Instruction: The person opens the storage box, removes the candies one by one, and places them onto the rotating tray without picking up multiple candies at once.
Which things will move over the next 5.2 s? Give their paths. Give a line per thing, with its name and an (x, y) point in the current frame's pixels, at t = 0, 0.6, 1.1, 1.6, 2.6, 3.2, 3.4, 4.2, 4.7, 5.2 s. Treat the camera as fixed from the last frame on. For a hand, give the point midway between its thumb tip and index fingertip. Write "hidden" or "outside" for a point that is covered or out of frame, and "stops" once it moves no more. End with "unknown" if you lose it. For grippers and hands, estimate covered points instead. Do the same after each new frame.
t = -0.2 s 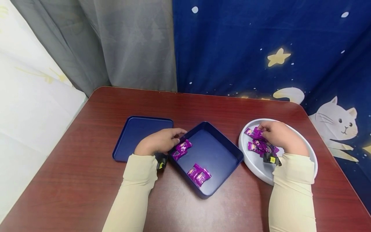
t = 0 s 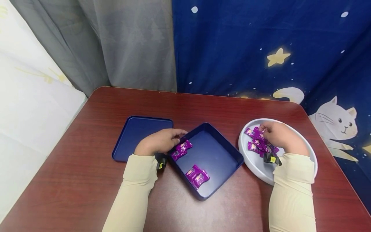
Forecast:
dark blue square storage box: (206, 160) (207, 164) (207, 167) (207, 168) (207, 166) (207, 166) (207, 166) (207, 165) stops
purple wrapped candy: (185, 146) (185, 146) (185, 146) (185, 146) (185, 146) (195, 156) (197, 157) (198, 155) (200, 150) (205, 146)
right hand: (259, 134) (256, 131) (229, 134) (199, 147) (189, 154) (194, 158) (195, 159) (194, 156) (195, 152) (200, 147)

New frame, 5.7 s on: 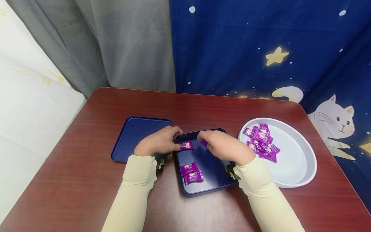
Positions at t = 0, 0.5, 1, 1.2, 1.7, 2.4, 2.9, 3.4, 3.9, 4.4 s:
purple wrapped candy: (205, 143) (206, 143) (221, 134) (229, 130) (250, 129) (259, 132) (258, 132) hidden hidden hidden
left hand: (178, 142) (178, 140) (176, 138) (175, 140) (175, 140) (175, 138) (177, 138) (180, 138) (183, 137) (184, 137)
right hand: (200, 144) (203, 143) (219, 136) (227, 133) (247, 129) (259, 134) (253, 130) (223, 132) (197, 145) (189, 152)

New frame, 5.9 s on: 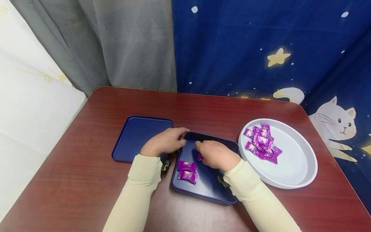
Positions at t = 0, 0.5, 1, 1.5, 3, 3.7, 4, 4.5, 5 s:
dark blue square storage box: (207, 168) (207, 167) (206, 167) (205, 165) (207, 155) stops
purple wrapped candy: (200, 157) (199, 154) (204, 146) (208, 143) (229, 133) (265, 127) (270, 129) (268, 131) hidden
left hand: (185, 137) (184, 140) (184, 142) (184, 138) (183, 129) stops
right hand: (198, 157) (198, 154) (202, 146) (205, 144) (225, 134) (259, 128) (264, 130) (263, 131) (255, 127)

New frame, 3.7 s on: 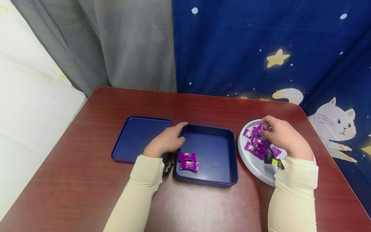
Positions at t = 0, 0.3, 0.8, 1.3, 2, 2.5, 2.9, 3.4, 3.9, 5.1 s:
right hand: (259, 129) (263, 130) (263, 131) (254, 127) (218, 135) (200, 144) (190, 153) (186, 159) (190, 162) (193, 155)

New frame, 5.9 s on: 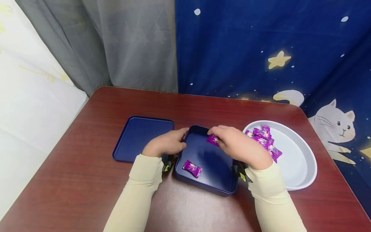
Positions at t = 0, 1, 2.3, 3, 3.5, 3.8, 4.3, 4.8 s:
purple wrapped candy: (214, 140) (265, 129) (262, 133) hidden hidden hidden hidden hidden
purple wrapped candy: (192, 169) (192, 169) (192, 169) (192, 169) (192, 169) (192, 169) (190, 167) (195, 162)
right hand: (209, 139) (262, 129) (260, 132) (254, 129) (207, 146) (194, 159) (192, 167) (192, 161)

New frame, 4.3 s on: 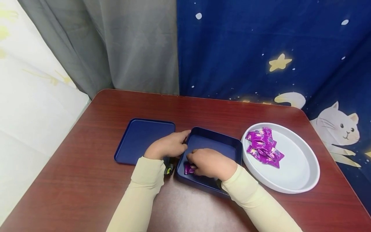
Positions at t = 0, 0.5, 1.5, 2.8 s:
dark blue square storage box: (210, 162) (210, 162) (210, 162) (210, 151)
purple wrapped candy: (190, 168) (195, 163) (205, 150) (262, 136)
right hand: (193, 169) (193, 163) (202, 149) (261, 134)

